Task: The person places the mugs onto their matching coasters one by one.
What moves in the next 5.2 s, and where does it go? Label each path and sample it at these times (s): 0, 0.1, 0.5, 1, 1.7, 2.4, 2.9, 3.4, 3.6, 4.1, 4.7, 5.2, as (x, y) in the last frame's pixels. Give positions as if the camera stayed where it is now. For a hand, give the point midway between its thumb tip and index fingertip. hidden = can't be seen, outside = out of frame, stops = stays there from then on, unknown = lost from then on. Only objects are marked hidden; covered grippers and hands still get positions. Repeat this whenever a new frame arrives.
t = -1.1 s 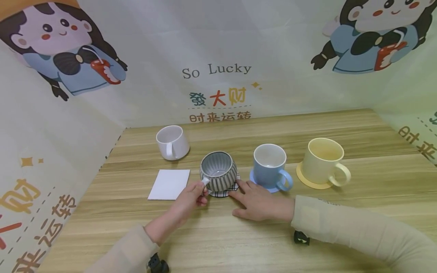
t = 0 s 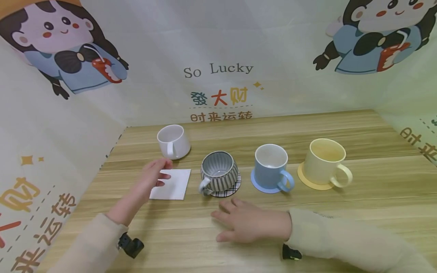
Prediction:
white ceramic mug: (173, 142) (173, 142) (173, 142) (173, 142) (173, 142) (174, 141) (174, 142) (171, 142) (170, 143) (169, 148) (168, 153) (167, 159)
left hand: (168, 160) (164, 156) (160, 151) (169, 152) (171, 151) (175, 148) (174, 148) (169, 149) (167, 150) (164, 156) (162, 162) (160, 168)
right hand: (209, 218) (203, 221) (179, 227) (165, 213) (167, 203) stops

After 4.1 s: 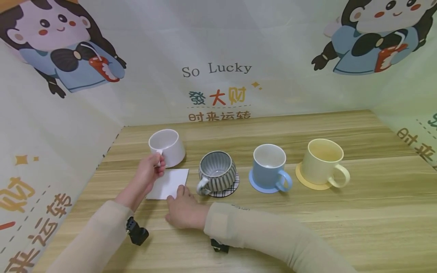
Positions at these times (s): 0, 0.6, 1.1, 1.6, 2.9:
white ceramic mug: (167, 148) (166, 153) (165, 159) (164, 165) hidden
left hand: (162, 156) (160, 162) (158, 168) (155, 173) unknown

